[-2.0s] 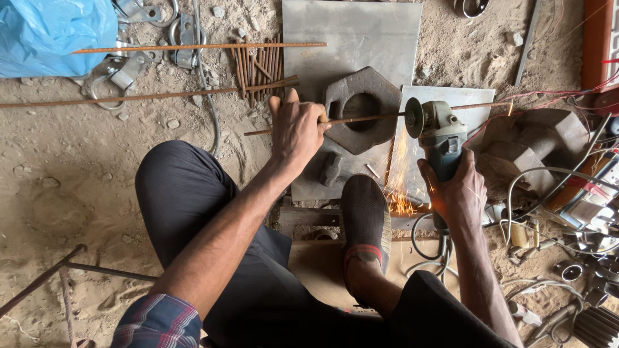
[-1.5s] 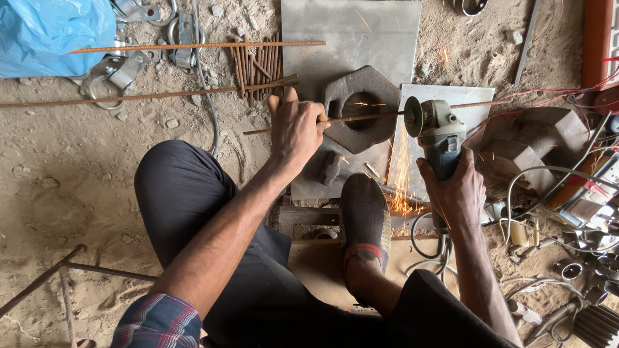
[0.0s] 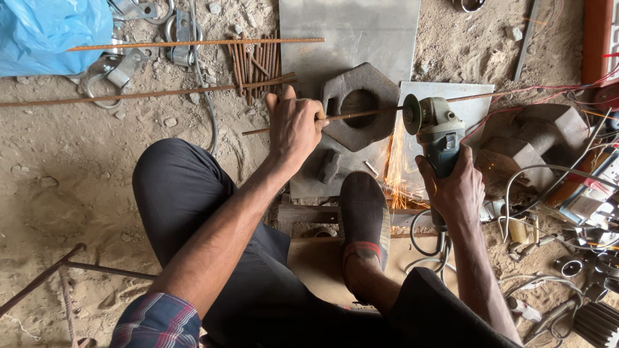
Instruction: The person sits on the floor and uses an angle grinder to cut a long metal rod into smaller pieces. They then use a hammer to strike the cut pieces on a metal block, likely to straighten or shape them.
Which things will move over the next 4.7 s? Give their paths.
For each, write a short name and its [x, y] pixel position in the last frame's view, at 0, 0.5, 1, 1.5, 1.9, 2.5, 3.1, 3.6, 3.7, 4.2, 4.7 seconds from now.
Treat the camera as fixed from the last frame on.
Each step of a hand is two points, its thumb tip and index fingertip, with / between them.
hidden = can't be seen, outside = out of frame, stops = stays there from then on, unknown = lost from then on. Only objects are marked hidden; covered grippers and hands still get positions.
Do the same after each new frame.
teal angle grinder: [440, 150] [440, 149] [438, 147] [434, 146] [469, 157] [485, 169] [458, 162] [461, 155] [463, 159] [462, 155] [454, 165]
thin rusty metal rod: [372, 112] [373, 111] [370, 109] [372, 103] [372, 100] [368, 97] [362, 98] [366, 98] [369, 97] [366, 97] [341, 98]
left hand: [328, 120]/[321, 118] [328, 121]/[320, 118] [327, 116]/[319, 114] [327, 115]/[320, 114] [328, 114]/[321, 110] [323, 108]/[318, 106] [323, 110]/[316, 106] [325, 106]/[317, 105] [325, 106]/[317, 105] [327, 108]/[320, 103] [296, 107]/[295, 104]
right hand: [420, 161]/[456, 150] [420, 160]/[456, 148] [417, 158]/[452, 149] [416, 160]/[452, 150] [502, 155]/[466, 168] [470, 176]/[504, 168] [446, 174]/[455, 159] [451, 170]/[462, 143] [450, 172]/[463, 142] [452, 169]/[471, 143] [379, 185]/[375, 172]

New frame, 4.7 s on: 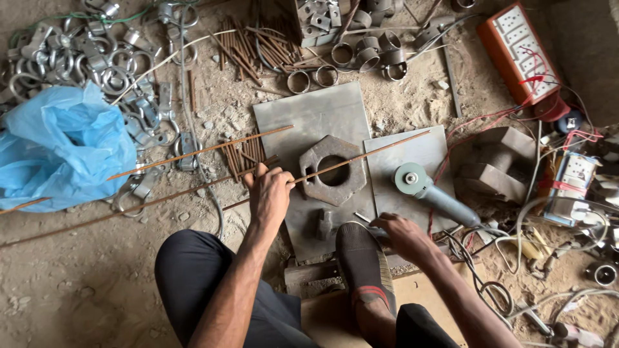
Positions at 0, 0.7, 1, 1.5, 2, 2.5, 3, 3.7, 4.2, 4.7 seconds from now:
thin rusty metal rod: [327, 170] [284, 185] [281, 189] [277, 185] [269, 179] [278, 180] [285, 183] [312, 180] stops
ball-peen hammer: [368, 231] [365, 222] [370, 228] [382, 235] [392, 224] [402, 200] [366, 201] [391, 195] [374, 201] [387, 220]
left hand: [293, 185]/[291, 183] [252, 199]/[247, 200] [244, 200]/[238, 205] [238, 184]/[236, 198] [222, 185]/[222, 200] [237, 180]/[227, 199] [239, 188]/[238, 195] [279, 199]/[276, 197] [278, 193]/[276, 193] [280, 195]/[281, 189]
right hand: [380, 236]/[374, 225] [385, 232]/[380, 224] [385, 240]/[382, 230] [397, 263]/[395, 237] [401, 254]/[401, 227] [408, 232]/[409, 202] [375, 228]/[369, 201] [389, 222]/[390, 194] [380, 227]/[374, 197] [408, 252]/[403, 223]

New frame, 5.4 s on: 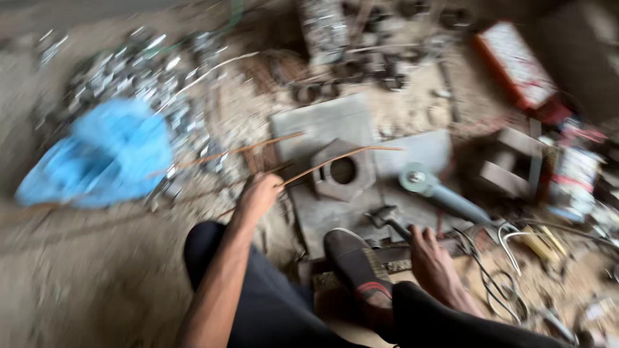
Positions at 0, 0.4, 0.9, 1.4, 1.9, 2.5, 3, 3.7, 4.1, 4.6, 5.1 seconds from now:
thin rusty metal rod: [311, 170] [292, 180] [301, 181] [298, 177] [303, 181] stops
ball-peen hammer: [402, 231] [370, 217] [343, 179] [344, 181] [347, 195] [348, 192] [343, 195] [335, 190] [339, 188] [354, 180] [358, 183]
left hand: [281, 187]/[279, 185] [270, 195]/[271, 195] [273, 195]/[274, 194] [266, 190]/[265, 193] [271, 187]/[270, 193] [264, 192]/[268, 193] [270, 198]/[270, 202] [265, 198]/[269, 200] [265, 197]/[269, 201] [263, 197]/[268, 200] [269, 198]/[267, 194]
right hand: [411, 248]/[410, 236] [381, 234]/[376, 212] [350, 199]/[347, 174] [354, 203]/[349, 178] [356, 214]/[352, 190] [357, 214]/[355, 189] [355, 215]/[349, 191] [345, 209]/[340, 184] [349, 209]/[345, 183] [361, 199]/[361, 176] [363, 203]/[362, 179]

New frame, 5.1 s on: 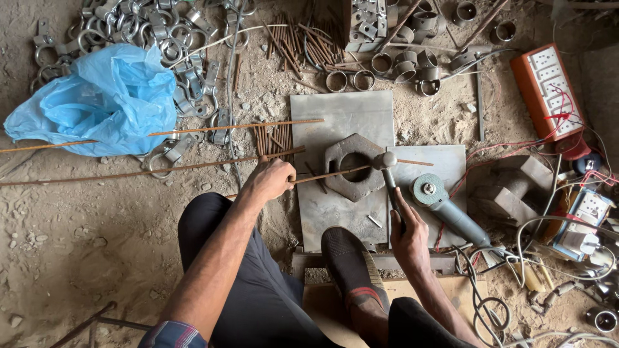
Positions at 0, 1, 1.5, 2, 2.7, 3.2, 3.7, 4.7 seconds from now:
thin rusty metal rod: [330, 175] [331, 178] [333, 172] [327, 176] [351, 165] [349, 172] [330, 169] [347, 170]
ball-peen hammer: [393, 190] [391, 188] [389, 186] [389, 187] [389, 185] [409, 205] [417, 200] [404, 203]
left hand: [291, 186]/[290, 182] [292, 185]/[291, 185] [293, 187]/[294, 190] [276, 186]/[273, 188] [357, 170]/[351, 158] [341, 166]/[340, 168] [328, 173]/[322, 167] [340, 169]/[340, 164]
right hand: [393, 212]/[398, 187] [393, 208]/[396, 183] [391, 209]/[395, 184] [392, 209]/[395, 184] [390, 206]/[395, 182] [407, 225]/[416, 201] [414, 228]/[424, 203] [405, 228]/[413, 203]

